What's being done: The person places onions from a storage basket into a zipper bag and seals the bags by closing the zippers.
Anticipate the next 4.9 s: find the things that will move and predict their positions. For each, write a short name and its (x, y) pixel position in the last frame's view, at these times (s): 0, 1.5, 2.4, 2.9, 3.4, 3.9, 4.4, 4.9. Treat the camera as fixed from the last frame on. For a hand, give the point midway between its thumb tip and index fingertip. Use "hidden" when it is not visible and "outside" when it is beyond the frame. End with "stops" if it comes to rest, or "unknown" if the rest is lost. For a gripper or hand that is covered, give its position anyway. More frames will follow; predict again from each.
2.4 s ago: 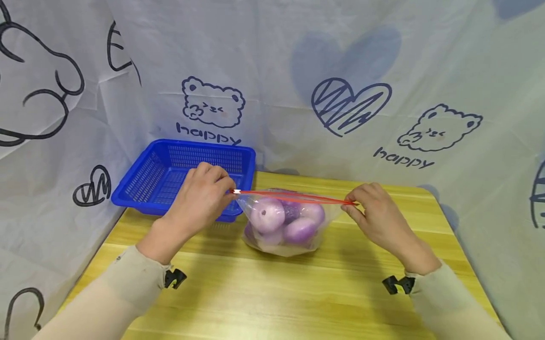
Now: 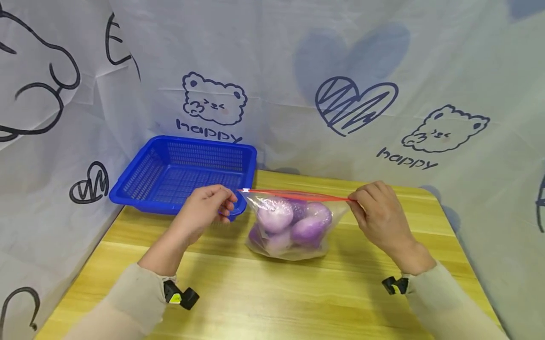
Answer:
left hand: (233, 196) (249, 197) (250, 204) (249, 207) (249, 205) (249, 202) (252, 202) (247, 205)
right hand: (344, 198) (341, 212) (254, 203) (250, 203) (257, 203) (261, 200) (265, 199) (259, 202)

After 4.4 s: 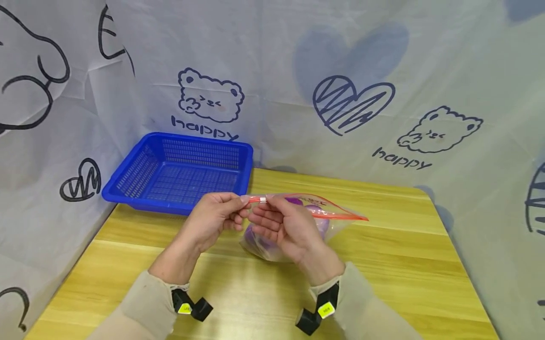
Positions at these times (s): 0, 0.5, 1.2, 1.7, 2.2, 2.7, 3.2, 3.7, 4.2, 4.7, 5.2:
right hand: (262, 198) (256, 201) (257, 202) (260, 202) (265, 201) (269, 201) (272, 200) (276, 200) (281, 199) (287, 199) (298, 198)

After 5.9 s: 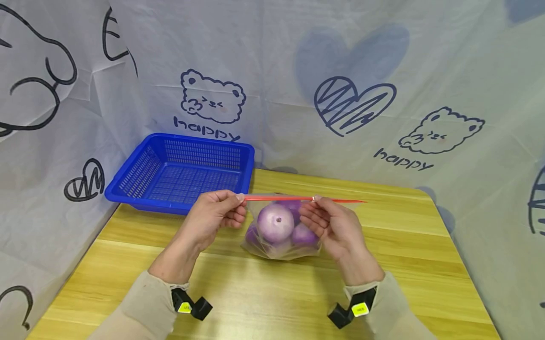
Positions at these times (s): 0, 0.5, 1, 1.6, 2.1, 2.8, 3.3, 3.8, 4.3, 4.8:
clear zipper bag of purple onions: (289, 224) (288, 224) (288, 224) (288, 224) (288, 224) (305, 197) (306, 210) (307, 225) stops
left hand: (244, 200) (242, 200) (243, 199) (242, 199) (241, 198) (258, 171) (258, 226) (257, 253) (256, 253) (283, 243)
right hand: (309, 197) (314, 198) (320, 197) (335, 197) (346, 198) (362, 172) (356, 229) (350, 258) (357, 242) (309, 232)

